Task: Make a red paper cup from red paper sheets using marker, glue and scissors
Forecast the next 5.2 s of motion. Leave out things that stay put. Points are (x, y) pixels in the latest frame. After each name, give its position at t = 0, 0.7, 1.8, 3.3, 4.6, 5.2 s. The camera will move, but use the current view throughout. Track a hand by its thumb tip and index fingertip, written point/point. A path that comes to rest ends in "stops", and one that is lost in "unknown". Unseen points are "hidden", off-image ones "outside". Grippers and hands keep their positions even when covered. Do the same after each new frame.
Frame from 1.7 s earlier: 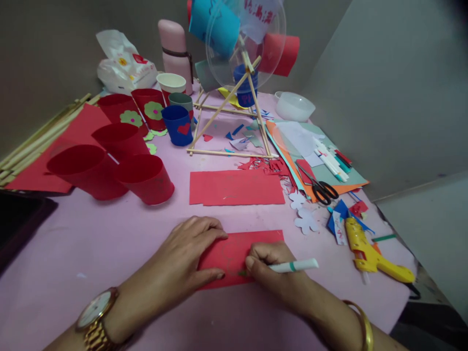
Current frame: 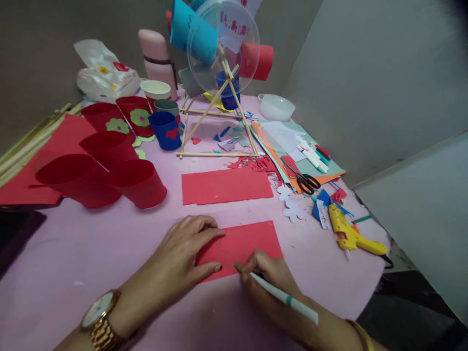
white marker with green tip: (275, 292) (277, 287) (279, 282) (289, 276) (282, 271) (280, 270)
right hand: (248, 275)/(249, 283) (250, 271)/(252, 278) (252, 271)/(254, 277) (261, 266)/(262, 271) (254, 259)/(257, 263) (253, 258)/(255, 261)

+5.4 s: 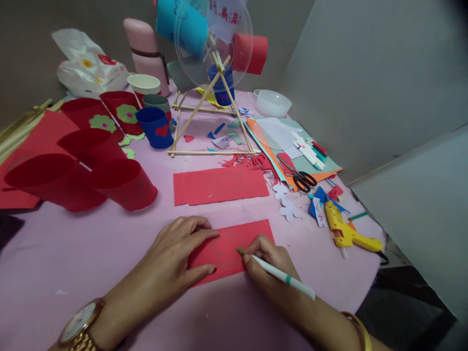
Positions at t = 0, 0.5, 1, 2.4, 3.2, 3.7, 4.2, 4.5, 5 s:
white marker with green tip: (275, 272) (274, 272) (279, 271) (282, 269) (278, 264) (273, 260) (268, 259) stops
right hand: (248, 261)/(251, 264) (248, 261)/(249, 264) (252, 259)/(252, 263) (255, 256)/(258, 260) (251, 251)/(252, 254) (248, 248)/(249, 251) (243, 246)/(245, 250) (241, 247)/(243, 252) (240, 246)/(240, 248)

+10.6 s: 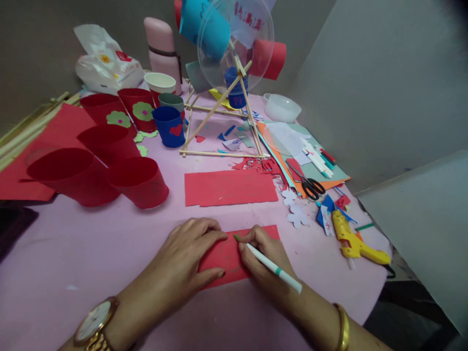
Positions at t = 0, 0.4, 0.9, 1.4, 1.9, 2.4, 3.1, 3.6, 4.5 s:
white marker with green tip: (267, 262) (265, 261) (264, 260) (269, 263) (267, 262) (265, 261) (264, 258) (290, 249) (283, 261)
right hand: (242, 248)/(243, 250) (240, 246)/(242, 249) (240, 246)/(240, 249) (242, 249)/(244, 253) (241, 250)/(242, 254) (240, 246)/(240, 249) (240, 243)/(240, 248) (258, 229)/(262, 234) (252, 250)/(255, 253)

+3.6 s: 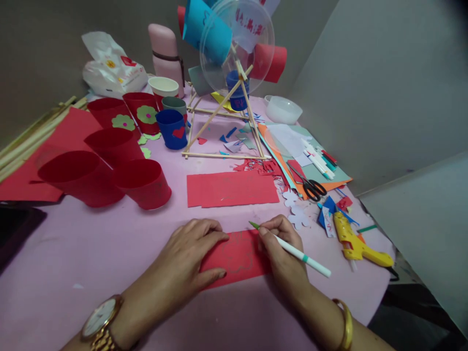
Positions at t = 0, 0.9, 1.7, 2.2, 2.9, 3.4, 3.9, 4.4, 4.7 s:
white marker with green tip: (291, 250) (285, 263) (280, 265) (277, 277) (296, 271) (306, 265) (301, 279) (313, 253) (304, 246)
left hand: (222, 266)/(230, 241) (222, 266)/(229, 237) (222, 267)/(229, 237) (222, 267)/(229, 238) (228, 280)/(224, 243) (225, 280)/(222, 243) (221, 269)/(223, 238) (219, 268)/(223, 239) (213, 256)/(219, 231)
right hand: (260, 230)/(263, 235) (254, 250)/(256, 254) (252, 256)/(255, 260) (247, 269)/(249, 272) (256, 244)/(263, 252) (267, 235)/(271, 242) (262, 258)/(266, 265) (286, 227)/(284, 227) (277, 224)/(272, 224)

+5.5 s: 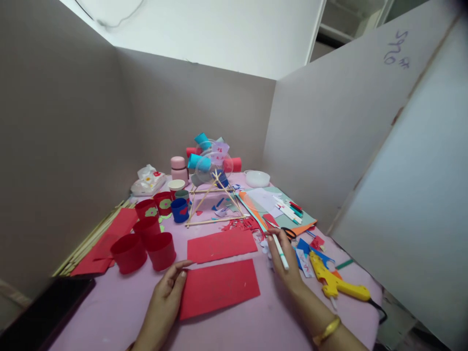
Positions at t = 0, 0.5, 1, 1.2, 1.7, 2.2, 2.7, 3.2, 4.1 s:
white marker with green tip: (280, 251) (262, 260) (275, 240) (268, 227) (254, 227) (257, 231) stops
red paper strip: (219, 288) (222, 282) (222, 282) (222, 282) (223, 286) (222, 283) (223, 292) (232, 273) (213, 288)
right hand: (268, 237)/(265, 235) (250, 256)/(250, 255) (275, 232)/(267, 225) (274, 224)/(264, 217) (246, 245)/(254, 243) (257, 239)/(255, 237) (246, 263)/(242, 269) (248, 262)/(248, 260) (239, 278)/(230, 281)

